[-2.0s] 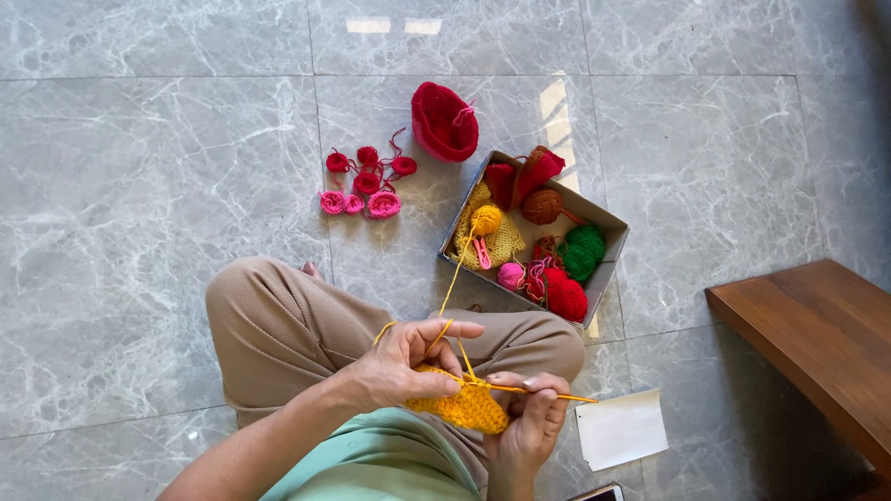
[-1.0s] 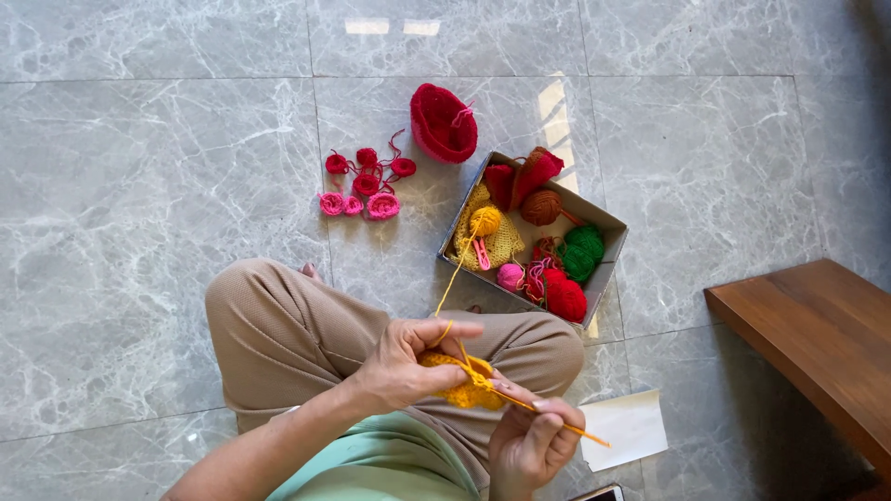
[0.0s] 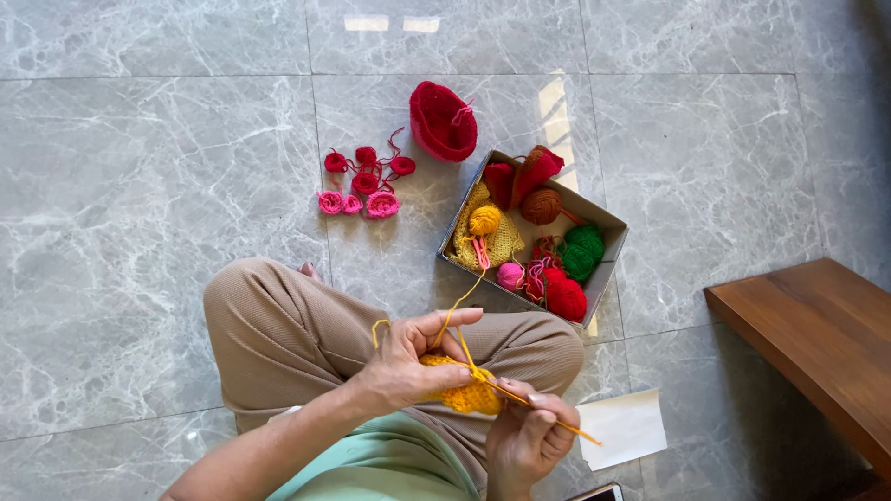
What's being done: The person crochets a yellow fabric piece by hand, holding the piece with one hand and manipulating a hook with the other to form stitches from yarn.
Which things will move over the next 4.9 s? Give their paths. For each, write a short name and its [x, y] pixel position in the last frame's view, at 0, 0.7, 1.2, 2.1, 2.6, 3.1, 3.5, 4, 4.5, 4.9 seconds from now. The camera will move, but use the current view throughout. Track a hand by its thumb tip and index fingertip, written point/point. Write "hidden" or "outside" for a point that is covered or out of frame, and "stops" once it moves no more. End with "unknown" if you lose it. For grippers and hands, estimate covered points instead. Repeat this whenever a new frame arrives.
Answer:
yellow crocheted piece: [468, 391] [464, 401] [462, 411] [470, 399] [448, 408] [460, 405] [473, 408] [464, 421] [455, 430] [468, 411]
orange crochet hook: [540, 411] [540, 414] [545, 414] [533, 380] [518, 380] [534, 384] [521, 382] [526, 392] [533, 412] [516, 388]
left hand: [464, 379]/[478, 317] [460, 386]/[482, 321] [465, 403]/[490, 328] [458, 358]/[469, 291] [399, 343]/[377, 354] [440, 328]/[416, 338] [473, 395]/[448, 279] [461, 411]/[474, 305] [447, 416]/[496, 343] [468, 390]/[474, 298]
right hand: [549, 420]/[538, 402] [550, 421]/[541, 404] [557, 425]/[544, 406] [550, 383]/[534, 374] [534, 377]/[522, 375] [557, 382]/[540, 378] [546, 386]/[526, 374] [551, 397]/[532, 389] [548, 418]/[531, 406] [534, 394]/[515, 384]

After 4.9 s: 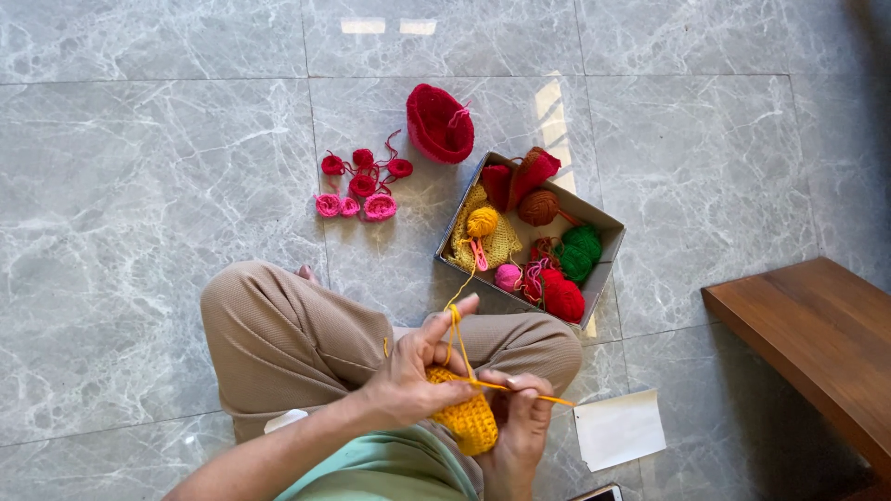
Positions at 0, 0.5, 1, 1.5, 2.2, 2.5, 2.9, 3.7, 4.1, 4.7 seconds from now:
yellow crocheted piece: [468, 415] [467, 378] [463, 395] [469, 391] [471, 400] [470, 370] [464, 398] [457, 383] [459, 391] [455, 408]
orange crochet hook: [515, 391] [506, 415] [513, 401] [509, 396] [534, 408] [499, 421] [524, 438] [511, 431] [534, 410] [524, 385]
left hand: [467, 394]/[473, 301] [452, 394]/[465, 300] [458, 388]/[444, 283] [467, 391]/[468, 306] [441, 386]/[472, 319] [452, 368]/[464, 304] [458, 387]/[472, 319] [448, 370]/[464, 322] [451, 381]/[472, 333] [445, 344]/[432, 358]
right hand: [533, 397]/[514, 387] [501, 404]/[503, 397] [506, 396]/[502, 386] [499, 391]/[502, 386] [536, 407]/[521, 398] [486, 401]/[486, 395] [515, 431]/[516, 419] [495, 422]/[500, 414] [537, 412]/[526, 399] [545, 385]/[528, 379]

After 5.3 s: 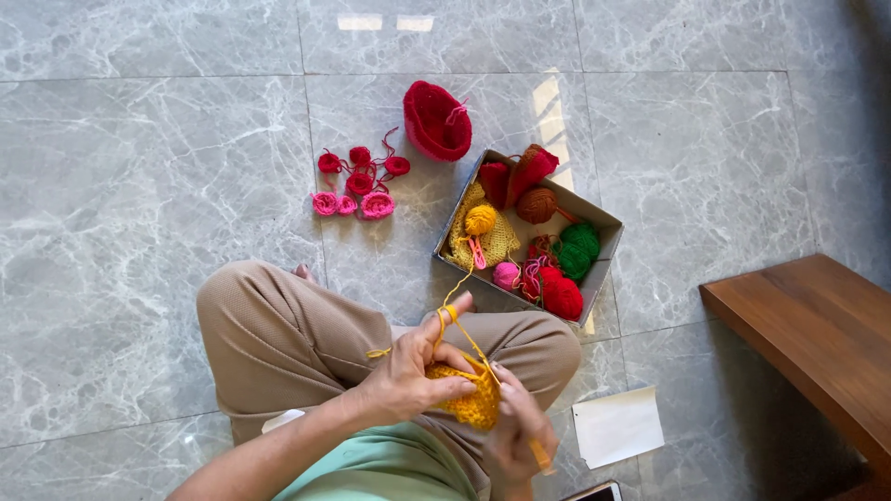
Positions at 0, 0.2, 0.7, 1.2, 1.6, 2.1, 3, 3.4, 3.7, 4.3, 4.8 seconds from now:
yellow crocheted piece: [471, 397] [476, 400] [470, 404] [464, 399] [470, 384] [470, 395] [461, 409] [478, 403] [476, 404] [465, 415] [448, 430]
orange crochet hook: [515, 412] [524, 415] [539, 412] [513, 420] [537, 403] [505, 406] [529, 397] [521, 394] [523, 406] [531, 402] [532, 434]
left hand: [466, 391]/[468, 300] [465, 397]/[483, 332] [456, 379]/[474, 335] [466, 399]/[481, 338] [465, 384]/[484, 334] [474, 384]/[483, 320] [462, 387]/[448, 361] [474, 394]/[462, 285] [474, 393]/[453, 290] [462, 401]/[458, 296] [448, 410]/[481, 326]
right hand: [503, 401]/[506, 389] [521, 415]/[525, 406] [539, 413]/[526, 401] [502, 408]/[502, 401] [544, 404]/[535, 396] [497, 396]/[500, 389] [547, 403]/[532, 391] [530, 399]/[522, 386] [527, 410]/[520, 395] [550, 409]/[537, 396] [533, 439]/[532, 435]

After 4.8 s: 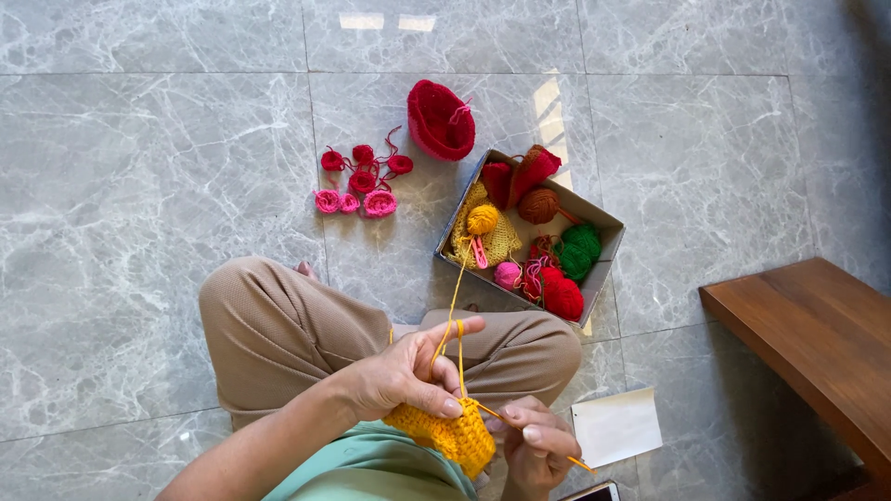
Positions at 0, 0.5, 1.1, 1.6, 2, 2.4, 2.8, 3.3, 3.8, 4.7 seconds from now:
yellow crocheted piece: [450, 431] [453, 379] [466, 404] [462, 403] [453, 411] [458, 417] [468, 410] [465, 394] [458, 409] [438, 425]
orange crochet hook: [533, 436] [519, 398] [512, 414] [527, 424] [531, 436] [536, 437] [507, 417] [500, 417] [529, 442] [534, 437]
left hand: [450, 412]/[483, 327] [463, 400]/[471, 297] [472, 390]/[441, 290] [461, 392]/[461, 294] [455, 391]/[474, 310] [459, 396]/[472, 295] [471, 399]/[464, 295] [474, 399]/[467, 301] [457, 389]/[469, 303] [446, 406]/[484, 344]
right hand: [534, 441]/[533, 437] [540, 407]/[524, 392] [493, 402]/[493, 395] [526, 435]/[522, 414] [530, 443]/[525, 426] [536, 448]/[534, 428] [503, 419]/[502, 411] [493, 416]/[493, 409] [523, 445]/[525, 427] [540, 450]/[532, 429]

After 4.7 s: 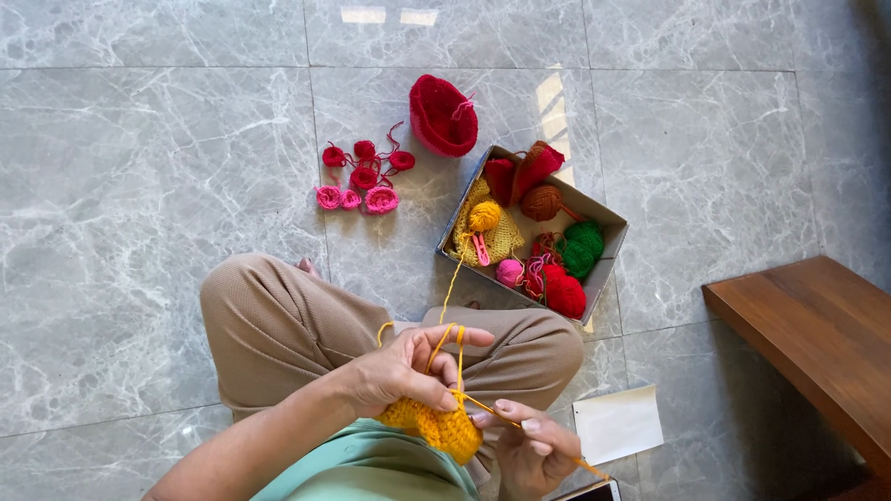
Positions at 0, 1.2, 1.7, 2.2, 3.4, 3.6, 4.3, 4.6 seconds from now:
yellow crocheted piece: [440, 424] [470, 411] [475, 384] [473, 389] [463, 388] [467, 402] [470, 405] [461, 404]
orange crochet hook: [536, 437] [533, 394] [502, 419] [543, 410] [534, 405] [531, 395] [532, 425] [539, 424]
left hand: [448, 405]/[486, 343] [459, 397]/[483, 341] [473, 387]/[482, 316] [462, 376]/[483, 334] [453, 380]/[448, 367] [464, 384]/[469, 348] [468, 399]/[465, 294] [460, 386]/[471, 299]
right hand: [543, 450]/[535, 429] [559, 396]/[539, 386] [492, 408]/[499, 410] [560, 420]/[545, 403] [553, 416]/[543, 401] [550, 400]/[534, 389] [523, 424]/[524, 410] [539, 425]/[535, 412]

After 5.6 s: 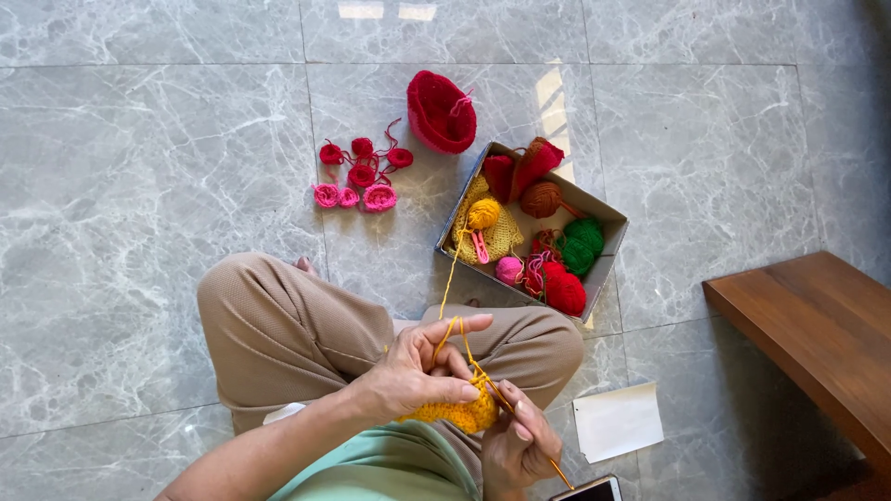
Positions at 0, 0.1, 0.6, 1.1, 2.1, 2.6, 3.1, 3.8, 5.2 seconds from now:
yellow crocheted piece: [464, 409] [463, 409] [440, 419] [471, 382] [472, 383] [472, 388] [470, 377] [468, 395] [466, 418]
orange crochet hook: [530, 434] [532, 435] [536, 417] [514, 414] [502, 418] [543, 407] [495, 404] [530, 404] [538, 407]
left hand: [468, 396]/[485, 323] [469, 395]/[484, 322] [450, 393]/[482, 345] [459, 394]/[479, 318] [471, 398]/[484, 321] [461, 381]/[484, 332] [473, 391]/[469, 300] [461, 380]/[475, 318] [470, 407]/[490, 335]
right hand: [521, 430]/[523, 416] [522, 429]/[523, 414] [557, 431]/[540, 411] [509, 401]/[510, 394] [495, 407]/[501, 405] [560, 414]/[545, 401] [490, 394]/[490, 391] [544, 415]/[531, 396] [559, 416]/[541, 401]

